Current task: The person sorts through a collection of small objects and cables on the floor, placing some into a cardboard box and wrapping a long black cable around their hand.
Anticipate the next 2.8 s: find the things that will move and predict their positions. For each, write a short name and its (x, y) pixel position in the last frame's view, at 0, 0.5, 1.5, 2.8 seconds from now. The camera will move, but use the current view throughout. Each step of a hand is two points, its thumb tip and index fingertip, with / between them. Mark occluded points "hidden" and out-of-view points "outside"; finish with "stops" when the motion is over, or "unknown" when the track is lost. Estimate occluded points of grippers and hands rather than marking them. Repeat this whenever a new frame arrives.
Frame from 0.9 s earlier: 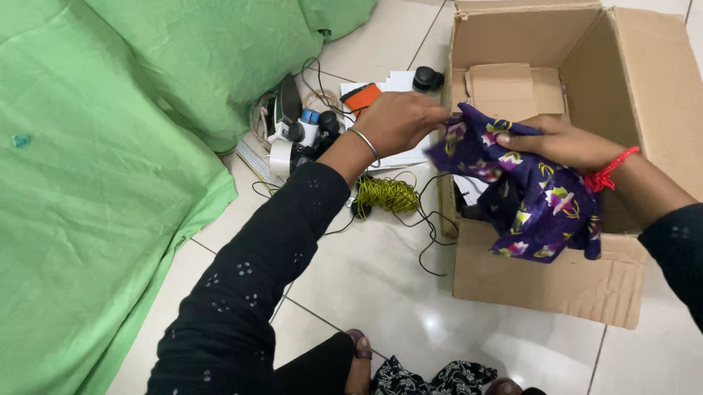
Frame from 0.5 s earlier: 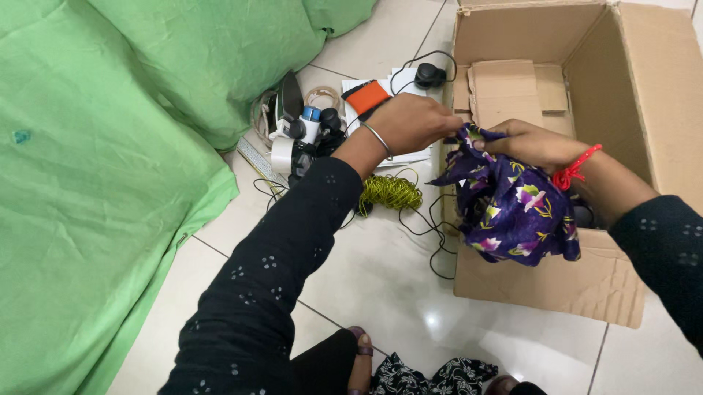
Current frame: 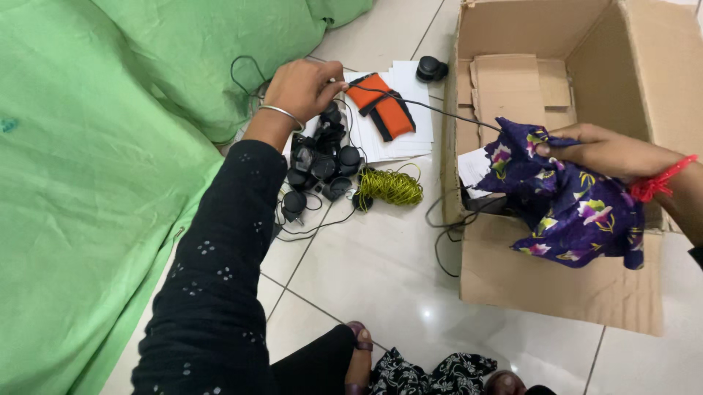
purple floral cloth: (562, 200) (540, 201) (529, 168) (548, 175)
long black cable: (445, 113) (426, 113) (465, 85) (510, 116)
left hand: (345, 85)/(335, 81) (284, 109)/(280, 103) (464, 62)/(430, 87) (507, 118)/(499, 136)
right hand: (539, 153)/(526, 157) (512, 155)/(501, 161) (508, 124)/(497, 120) (542, 124)/(536, 116)

